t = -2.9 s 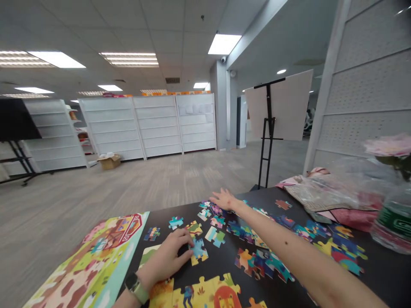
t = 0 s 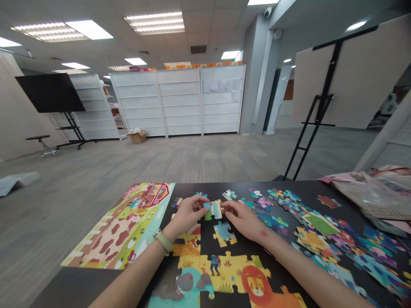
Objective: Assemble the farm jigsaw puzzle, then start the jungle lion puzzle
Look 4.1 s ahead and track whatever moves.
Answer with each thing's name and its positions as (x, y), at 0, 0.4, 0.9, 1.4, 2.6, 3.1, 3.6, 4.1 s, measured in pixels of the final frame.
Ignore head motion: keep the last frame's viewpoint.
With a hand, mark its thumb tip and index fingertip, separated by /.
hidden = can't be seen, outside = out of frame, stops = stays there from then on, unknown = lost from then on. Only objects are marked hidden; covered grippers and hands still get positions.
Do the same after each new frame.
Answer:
green, white and blue puzzle piece: (213, 210) (216, 209) (238, 226) (241, 234) (243, 221) (240, 217) (235, 217) (239, 217)
left hand: (211, 208)/(209, 205) (213, 209)/(211, 205) (225, 243)/(223, 222) (222, 240)/(222, 224) (222, 244)/(224, 224) (223, 244)/(224, 225) (223, 245)/(225, 226) (218, 235)/(220, 213)
right hand: (225, 212)/(219, 210) (223, 217)/(219, 200) (240, 221)/(237, 219) (240, 228)/(238, 225) (238, 210)/(236, 207) (237, 206)/(235, 204) (237, 213)/(234, 208) (241, 212)/(238, 208)

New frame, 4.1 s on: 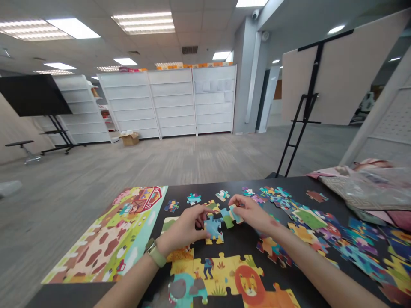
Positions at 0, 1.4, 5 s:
green, white and blue puzzle piece: (231, 216) (236, 240) (238, 225)
left hand: (211, 236)/(213, 214) (209, 236)/(211, 224) unknown
right hand: (234, 212)/(231, 208) (234, 244)/(227, 230) outside

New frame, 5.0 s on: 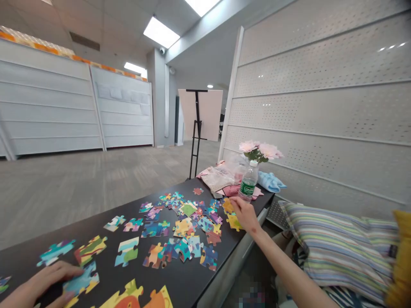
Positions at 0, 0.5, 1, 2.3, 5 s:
yellow puzzle piece with green leaves: (234, 222) (197, 263) outside outside outside

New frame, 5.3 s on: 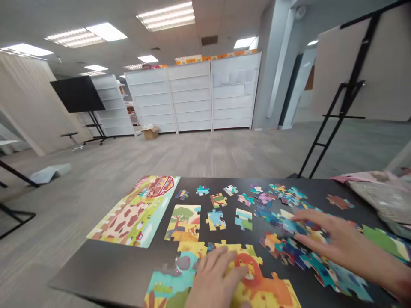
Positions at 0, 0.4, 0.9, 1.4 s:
light blue and cream puzzle piece: (291, 222) (227, 206) (218, 210) (218, 210)
left hand: outside/(252, 278) (224, 256)/(223, 245) (211, 209)/(221, 207) (212, 217)/(219, 212)
right hand: (298, 233)/(292, 222) (230, 214)/(229, 209) (232, 220)/(217, 212) (256, 214)/(240, 208)

